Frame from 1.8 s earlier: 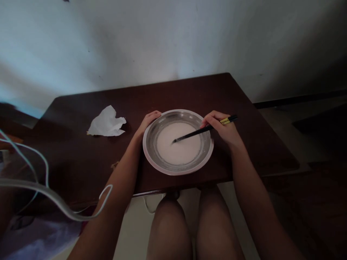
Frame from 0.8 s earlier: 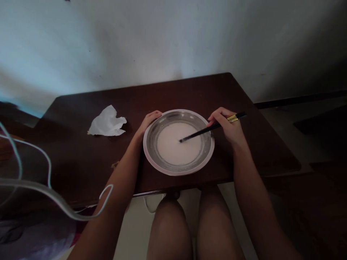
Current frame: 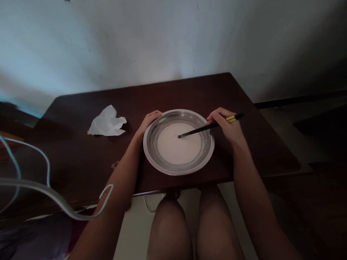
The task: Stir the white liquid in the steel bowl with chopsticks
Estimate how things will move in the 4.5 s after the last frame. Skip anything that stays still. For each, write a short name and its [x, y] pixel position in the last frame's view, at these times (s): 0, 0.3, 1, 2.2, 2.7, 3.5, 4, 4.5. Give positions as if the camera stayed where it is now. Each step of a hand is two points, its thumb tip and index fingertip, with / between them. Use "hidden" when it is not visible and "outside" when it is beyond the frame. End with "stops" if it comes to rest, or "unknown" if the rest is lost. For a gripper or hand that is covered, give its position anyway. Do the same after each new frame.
black chopsticks with gold bands: [211, 126] [212, 126] [206, 130] [205, 127] [206, 132] [209, 132] [213, 129] [212, 126]

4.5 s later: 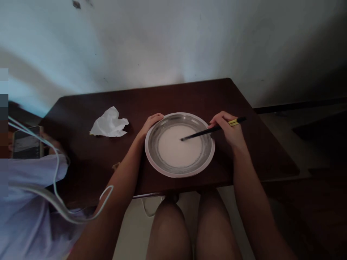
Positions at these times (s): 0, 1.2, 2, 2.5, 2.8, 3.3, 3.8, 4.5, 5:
black chopsticks with gold bands: [213, 129] [215, 133] [212, 129] [206, 133] [206, 133] [209, 135] [213, 134] [206, 132] [210, 135]

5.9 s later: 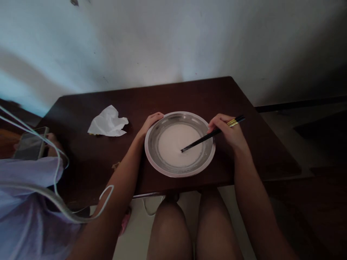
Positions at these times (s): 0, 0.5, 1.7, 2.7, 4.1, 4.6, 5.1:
black chopsticks with gold bands: [213, 134] [210, 128] [215, 127] [209, 134] [215, 126] [218, 132] [205, 131]
right hand: [212, 119]/[209, 127] [213, 117]/[209, 124] [218, 113]/[213, 122] [211, 120]/[208, 128] [217, 114]/[213, 123] [217, 114]/[213, 123] [209, 118]/[206, 125]

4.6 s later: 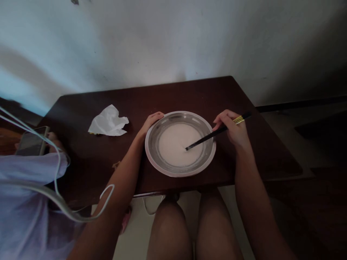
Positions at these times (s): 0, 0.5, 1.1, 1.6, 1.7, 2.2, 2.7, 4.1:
black chopsticks with gold bands: [219, 131] [206, 130] [213, 124] [219, 132] [210, 136] [207, 128] [212, 122] [200, 125]
right hand: [218, 114]/[214, 122] [209, 118]/[206, 125] [214, 106]/[211, 118] [221, 112]/[215, 123] [210, 120]/[207, 129] [208, 119]/[206, 126] [210, 109]/[209, 119] [202, 116]/[201, 124]

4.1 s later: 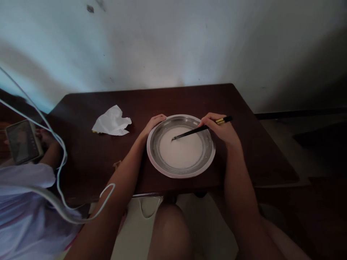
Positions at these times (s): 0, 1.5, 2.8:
black chopsticks with gold bands: [202, 128] [205, 130] [216, 129]
right hand: [204, 120]/[203, 127] [206, 120]/[206, 127] [213, 114]/[213, 124]

